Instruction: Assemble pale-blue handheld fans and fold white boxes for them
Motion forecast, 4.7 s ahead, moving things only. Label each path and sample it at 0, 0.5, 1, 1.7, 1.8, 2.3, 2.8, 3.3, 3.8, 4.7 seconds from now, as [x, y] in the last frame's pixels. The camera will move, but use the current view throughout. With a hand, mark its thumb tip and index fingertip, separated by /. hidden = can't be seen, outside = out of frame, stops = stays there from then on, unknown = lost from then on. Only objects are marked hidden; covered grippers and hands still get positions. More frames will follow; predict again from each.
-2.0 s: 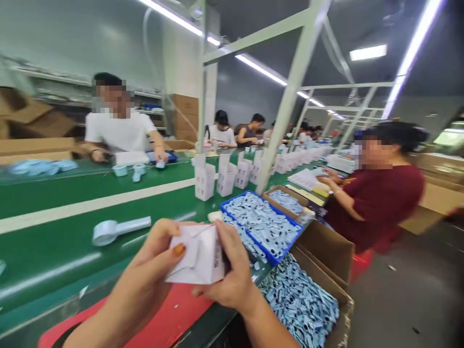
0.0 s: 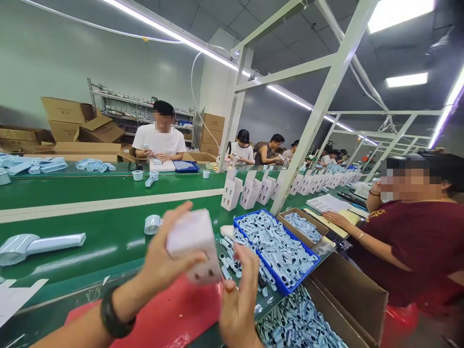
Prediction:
white folding box: [194, 246] [217, 193] [214, 195] [220, 193] stops
white folding box: hidden hidden outside outside outside [25, 341] [205, 256] [202, 257] [210, 276] [193, 285]
left hand: [206, 247]/[188, 205] [180, 218]/[175, 208] outside unknown
right hand: [223, 288]/[230, 248] [213, 196]/[216, 193] [204, 215]/[221, 207] outside outside [73, 346]/[95, 301] [227, 242]/[228, 233] [217, 291]/[226, 257] [212, 274]/[212, 259] [207, 301]/[216, 255]

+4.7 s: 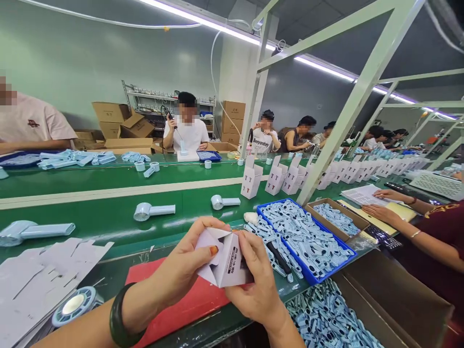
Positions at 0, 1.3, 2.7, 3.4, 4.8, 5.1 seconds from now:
white folding box: [223, 257] [240, 163] [266, 177] stops
pale-blue handheld fan: [225, 202] [225, 202] [219, 263] [217, 266] [227, 201] [245, 196]
pale-blue handheld fan: [154, 211] [154, 211] [154, 211] [154, 211] [154, 211] [199, 203]
small pale-blue cover plate: hidden hidden [231, 247] [217, 270] hidden hidden
left hand: [222, 248]/[223, 231] [224, 203]/[226, 196] [208, 269]/[211, 263] [215, 270]/[215, 273] [222, 196]/[227, 199] [210, 199]/[208, 195]
right hand: [234, 275]/[242, 235] [233, 175]/[246, 169] [235, 250]/[230, 240] [221, 272]/[218, 269] [257, 261]/[251, 250] [249, 263]/[244, 250]

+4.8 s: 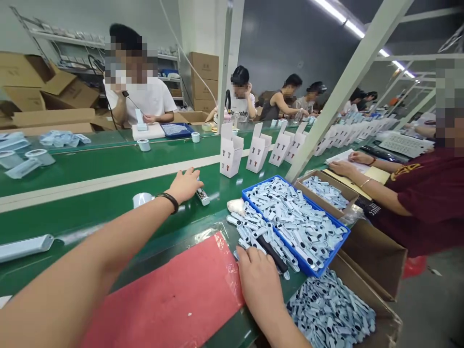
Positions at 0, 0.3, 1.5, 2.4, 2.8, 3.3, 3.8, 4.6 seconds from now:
pale-blue handheld fan: [201, 194] [226, 188] stops
pale-blue handheld fan: [144, 201] [164, 200] [186, 322] outside [186, 254] [178, 204] stops
pale-blue handheld fan: [22, 248] [22, 248] [22, 248] [22, 248] [22, 248] [22, 248] [62, 280] outside
small pale-blue cover plate: hidden [232, 266] [197, 309] [204, 327] hidden hidden hidden hidden
small pale-blue cover plate: hidden hidden hidden hidden hidden [245, 247] [221, 289] [185, 308]
left hand: [195, 186]/[204, 188] [180, 193]/[177, 186] [193, 308]/[196, 310] [189, 342]/[202, 331] [168, 242]/[178, 239] [158, 189]/[161, 179] unknown
right hand: [246, 262]/[238, 250] [237, 274]/[229, 260] [209, 306]/[199, 306] [204, 338]/[195, 311] [261, 273]/[258, 261] [248, 253]/[249, 254] [219, 302]/[219, 279] [195, 315]/[192, 309]

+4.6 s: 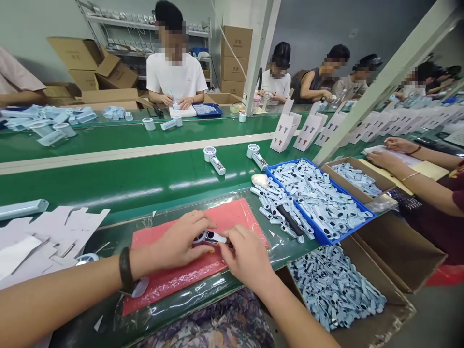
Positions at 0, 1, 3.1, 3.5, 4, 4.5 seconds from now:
pale-blue handheld fan: [207, 237] [215, 253] [191, 164] stops
pale-blue handheld fan: [20, 209] [20, 209] hidden [223, 236] [222, 227] [229, 246]
small pale-blue cover plate: [215, 237] [218, 251] hidden hidden hidden hidden
small pale-blue cover plate: hidden hidden [238, 236] [237, 228] [221, 235] [223, 248]
left hand: [213, 245]/[216, 234] [214, 256]/[218, 249] unknown
right hand: [223, 243]/[220, 239] [219, 256]/[214, 240] [241, 229]/[237, 221] [240, 232]/[239, 230] [229, 236]/[224, 237] [224, 254]/[218, 240]

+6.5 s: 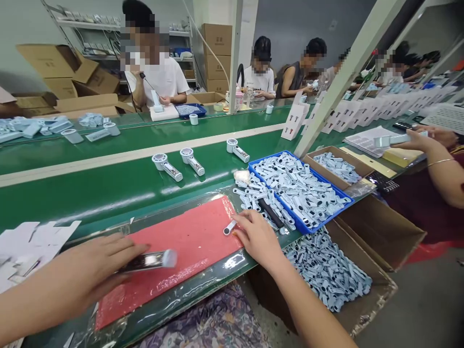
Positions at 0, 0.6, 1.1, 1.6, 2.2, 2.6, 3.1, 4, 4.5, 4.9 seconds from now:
pale-blue handheld fan: hidden [184, 231] [198, 237] [204, 248] [203, 245] [164, 177] [177, 166] stops
pale-blue handheld fan: hidden outside outside outside outside outside [64, 231] [199, 235] [182, 232] [177, 235]
small pale-blue cover plate: [230, 228] [204, 232] [209, 237] [209, 245] [209, 242] hidden hidden hidden hidden hidden
small pale-blue cover plate: hidden hidden hidden hidden hidden hidden hidden [222, 224] [195, 233] [191, 234]
right hand: [238, 229]/[233, 219] [210, 234]/[208, 231] [210, 240]/[206, 228] [211, 253]/[205, 238] [217, 248]/[213, 228] [244, 205]/[249, 201] [247, 205]/[248, 202] [226, 231]/[225, 228] [201, 236]/[200, 236] [201, 233]/[202, 236]

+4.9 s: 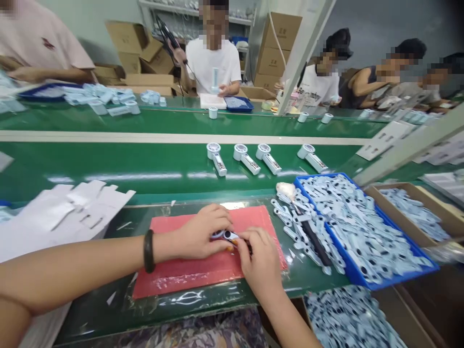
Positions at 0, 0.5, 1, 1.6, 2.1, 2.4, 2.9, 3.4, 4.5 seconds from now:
pale-blue handheld fan: [223, 235] [233, 245] [233, 244] [239, 238] [240, 237] [238, 236] [238, 236] [230, 255] [241, 167]
small pale-blue cover plate: [231, 235] [238, 245] [239, 244] [241, 236] [243, 236] [241, 236] [240, 237] [236, 251] hidden
left hand: [237, 244]/[239, 237] [233, 246]/[236, 241] [234, 247]/[237, 240] [233, 234]/[238, 234] [234, 233]/[241, 235] [233, 233]/[242, 234] [232, 234]/[239, 235] [228, 260]/[235, 250] [223, 163]/[231, 166]
right hand: [242, 239]/[241, 241] [241, 252]/[242, 244] unknown

